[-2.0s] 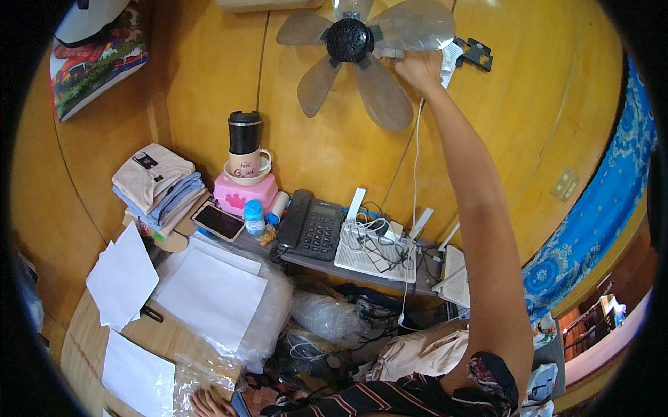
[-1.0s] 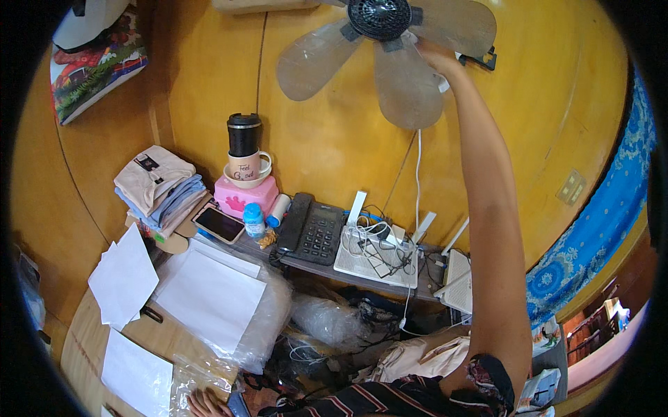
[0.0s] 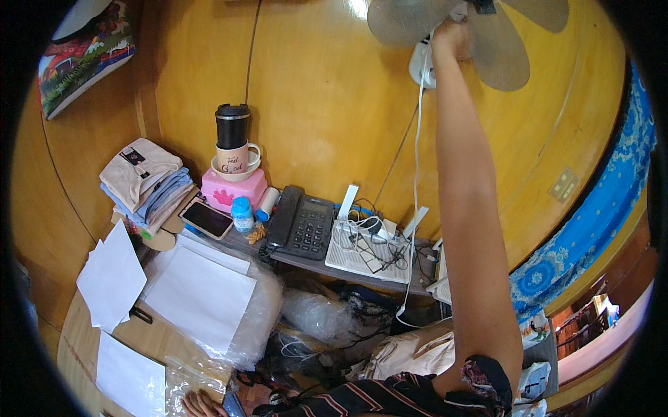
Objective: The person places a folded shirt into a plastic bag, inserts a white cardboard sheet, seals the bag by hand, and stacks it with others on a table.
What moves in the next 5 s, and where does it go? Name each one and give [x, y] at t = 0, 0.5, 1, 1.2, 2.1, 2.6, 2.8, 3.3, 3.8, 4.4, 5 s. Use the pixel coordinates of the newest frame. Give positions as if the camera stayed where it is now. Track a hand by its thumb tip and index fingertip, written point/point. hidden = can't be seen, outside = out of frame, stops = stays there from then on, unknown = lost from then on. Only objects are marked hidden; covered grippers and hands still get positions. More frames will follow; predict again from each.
small electric fan with grey blades: [472, 16] [496, 35] [483, 26] [483, 24] [468, 74] stops
white power cord: [416, 172] [416, 172] [416, 172] [416, 172] [416, 172] [416, 172] [416, 172] [433, 212] [487, 226] [516, 210] [445, 200]
right hand: [439, 15]/[450, 24] [461, 46]/[467, 51] [447, 34]/[457, 39] [443, 34]/[455, 40] [443, 53]/[456, 56] [436, 55]/[451, 56] [423, 75]/[437, 73] [422, 186]/[424, 176] [460, 212]/[457, 202] [503, 213]/[501, 211] [432, 202]/[433, 202]

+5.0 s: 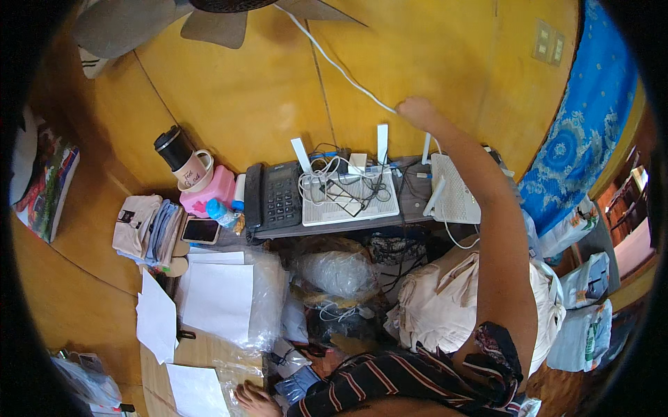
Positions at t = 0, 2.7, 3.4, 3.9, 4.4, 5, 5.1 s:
small electric fan with grey blades: [221, 13] [221, 13] outside outside [241, 3] stops
white power cord: [391, 109] [376, 106] stops
left hand: [250, 386]/[246, 386] [259, 391]/[242, 387] [258, 392]/[240, 387] [254, 392]/[239, 389] [254, 391]/[236, 389] [273, 387]/[251, 379] [268, 406]/[247, 397]
right hand: [404, 114]/[405, 114] [501, 64]/[503, 61] outside outside unknown

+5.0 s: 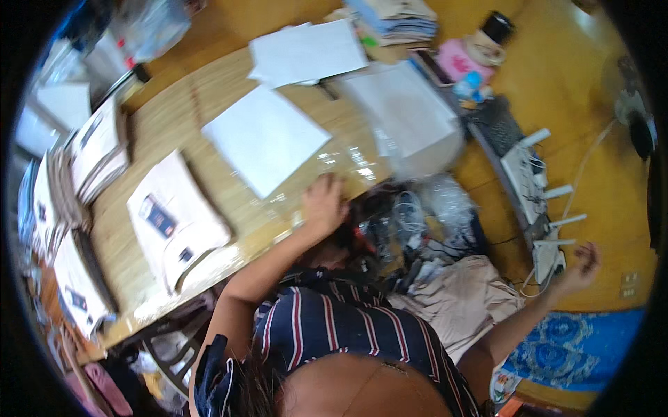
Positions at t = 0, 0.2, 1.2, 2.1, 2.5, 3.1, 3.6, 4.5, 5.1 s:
clear plastic bag: [287, 162] [287, 162] [284, 160] [279, 159] [282, 166] [289, 165] [277, 155] [181, 280] [186, 260]
white cardboard sheet: [265, 139] [265, 139] [267, 140] [259, 139] [258, 155] [281, 163] [296, 155] [282, 55] [300, 52]
left hand: [342, 205]/[338, 179] [331, 215]/[334, 189] [304, 179]/[311, 160] [295, 178]/[303, 159] [306, 180]/[311, 166] [234, 148]/[220, 134] [210, 159]/[195, 146] [175, 325]/[167, 331] [153, 285]/[115, 293]
right hand: [584, 248]/[589, 243] [428, 195]/[420, 182] [342, 167]/[339, 164] [325, 206]/[323, 205] [347, 200]/[348, 194] [341, 190]/[348, 173] [332, 156]/[331, 146] [285, 66]/[290, 54] [199, 215]/[182, 219]

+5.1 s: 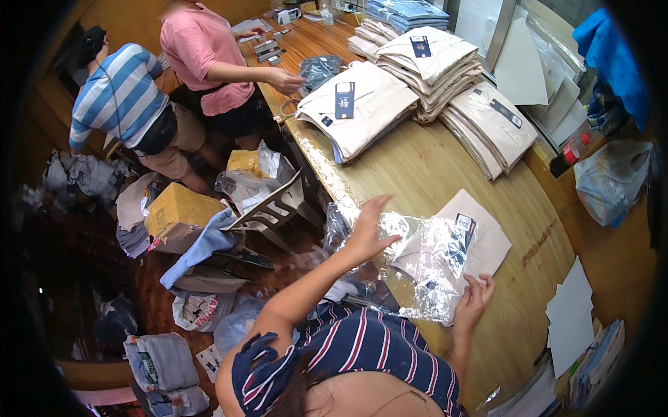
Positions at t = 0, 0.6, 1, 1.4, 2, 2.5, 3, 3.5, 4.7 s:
clear plastic bag: [417, 266] [502, 246] [524, 193] [531, 173] [537, 163] [539, 173] [536, 298] outside outside
left hand: [399, 239]/[389, 190] [520, 159]/[528, 148] [492, 115]/[490, 93] [487, 109]/[508, 94] [479, 128]/[508, 81] [487, 132]/[512, 80] [523, 274]/[544, 256] outside outside
right hand: [466, 292]/[466, 278] [558, 272]/[557, 263] [586, 225]/[586, 217] [589, 201]/[586, 187] [594, 194]/[592, 188] [603, 196]/[608, 188] [493, 339]/[558, 331] outside outside

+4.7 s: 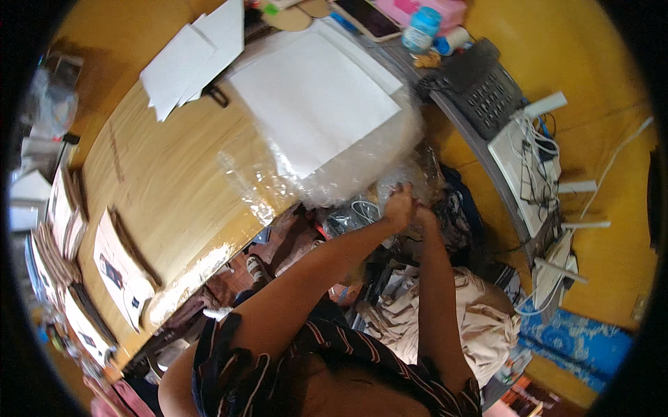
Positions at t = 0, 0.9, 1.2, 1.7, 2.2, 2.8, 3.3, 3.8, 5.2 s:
clear plastic bag: hidden [312, 115] [180, 230] [175, 192] [193, 179] [186, 191] [164, 207] [162, 206] [204, 214]
white cardboard sheet: hidden [289, 95] [156, 233] [158, 184] [171, 174] [161, 185] [149, 194] [153, 190] [198, 202]
left hand: [414, 200]/[408, 187] [276, 299]/[279, 282] [185, 270]/[188, 246] [157, 199]/[131, 182] [230, 203]/[225, 172] [214, 205]/[219, 183] [190, 208]/[184, 181] [188, 207]/[182, 183] [167, 182]/[145, 172]
right hand: [414, 198]/[410, 193] [320, 147]/[319, 140] [211, 271]/[200, 253] [224, 197]/[216, 179] [249, 212]/[240, 197] [240, 197]/[239, 195] [229, 237]/[223, 224] [212, 252]/[206, 250] [262, 239]/[275, 209]

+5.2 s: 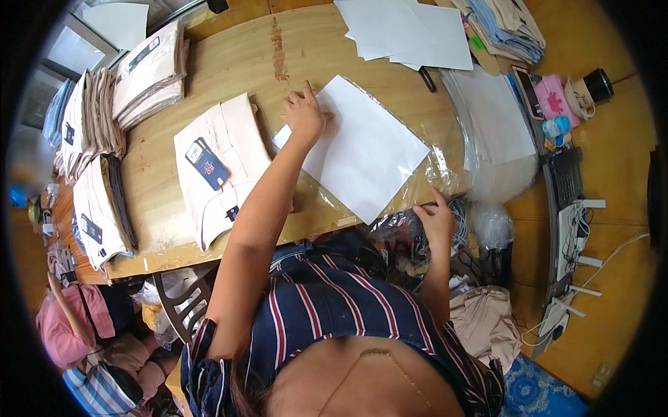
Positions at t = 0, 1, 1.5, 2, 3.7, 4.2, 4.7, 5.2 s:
clear plastic bag: [365, 162] [196, 206] [177, 247] [179, 225] [205, 88] [212, 117] [235, 187] [240, 180]
white cardboard sheet: [353, 148] [377, 65] [390, 32] stops
folded pale pink shirt with navy tag: [219, 167] [219, 167] [219, 167] [219, 167] [219, 167] [219, 167] [227, 192] [214, 188]
left hand: [331, 113]/[306, 90] [144, 245]/[142, 253] [183, 198]/[169, 186] [167, 171]/[160, 166] [185, 145]/[183, 145] [192, 189]/[187, 187] [221, 278]/[218, 280] [280, 213]/[290, 200]
right hand: [415, 206]/[432, 188] [436, 84]/[436, 75] [228, 265]/[207, 229] [242, 185]/[232, 184] [272, 99]/[272, 96] [284, 143]/[282, 137] [307, 231]/[308, 229] [354, 177]/[357, 162]

